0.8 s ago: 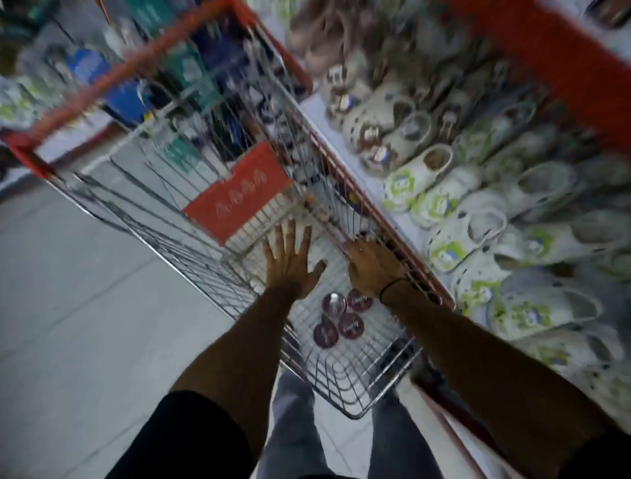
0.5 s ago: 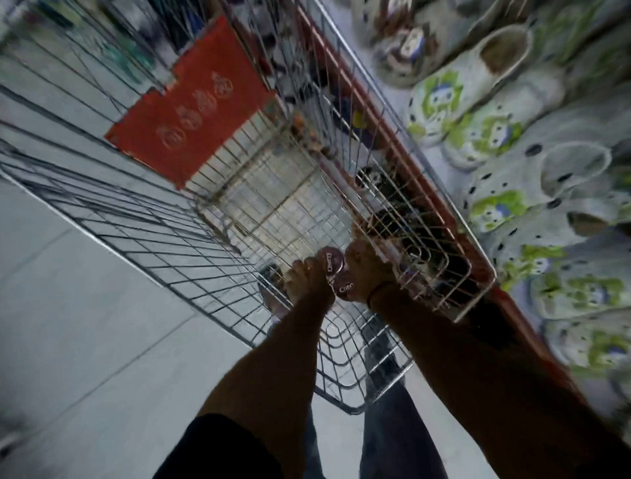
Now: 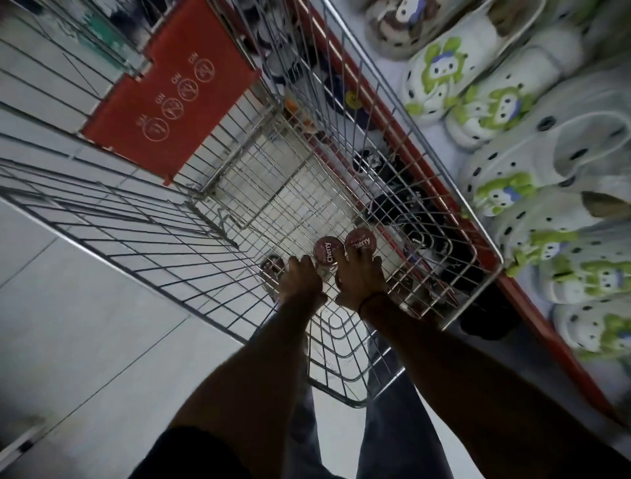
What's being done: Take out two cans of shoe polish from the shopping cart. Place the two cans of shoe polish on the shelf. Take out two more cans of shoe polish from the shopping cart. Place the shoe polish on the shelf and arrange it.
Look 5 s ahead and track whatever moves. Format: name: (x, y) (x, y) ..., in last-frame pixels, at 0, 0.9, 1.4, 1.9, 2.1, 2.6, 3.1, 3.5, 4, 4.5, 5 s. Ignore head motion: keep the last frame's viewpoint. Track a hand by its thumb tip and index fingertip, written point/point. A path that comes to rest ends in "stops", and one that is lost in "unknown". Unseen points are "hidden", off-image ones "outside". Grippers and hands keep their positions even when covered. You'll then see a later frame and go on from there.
round maroon shoe polish tin: (372, 241) outside hidden hidden hidden hidden hidden hidden hidden hidden hidden
round maroon shoe polish tin: (328, 251) (328, 251) (328, 251) (328, 251) (328, 251) (328, 251) (328, 236) (328, 215) (326, 152) hidden hidden
round maroon shoe polish tin: (361, 242) (361, 242) (361, 242) (361, 242) (361, 242) (361, 242) (361, 242) (371, 225) (406, 163) hidden hidden
left hand: (321, 295)/(306, 268) outside unknown
right hand: (343, 297)/(342, 249) outside unknown

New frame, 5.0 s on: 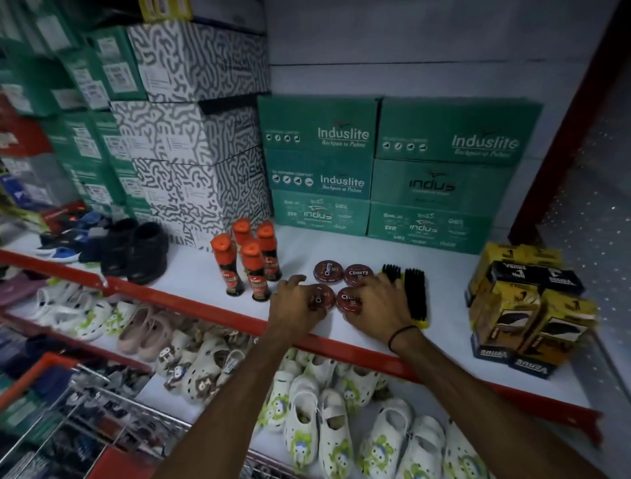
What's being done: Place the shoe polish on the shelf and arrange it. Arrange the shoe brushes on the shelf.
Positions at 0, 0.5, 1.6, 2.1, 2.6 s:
left hand: (322, 311)/(323, 292) (316, 285)/(329, 264) (308, 286)/(323, 270) (356, 292)/(353, 262) (387, 322)/(385, 277)
right hand: (345, 312)/(348, 295) (356, 289)/(350, 273) (345, 291)/(342, 275) (385, 278)/(388, 259) (415, 330)/(413, 292)

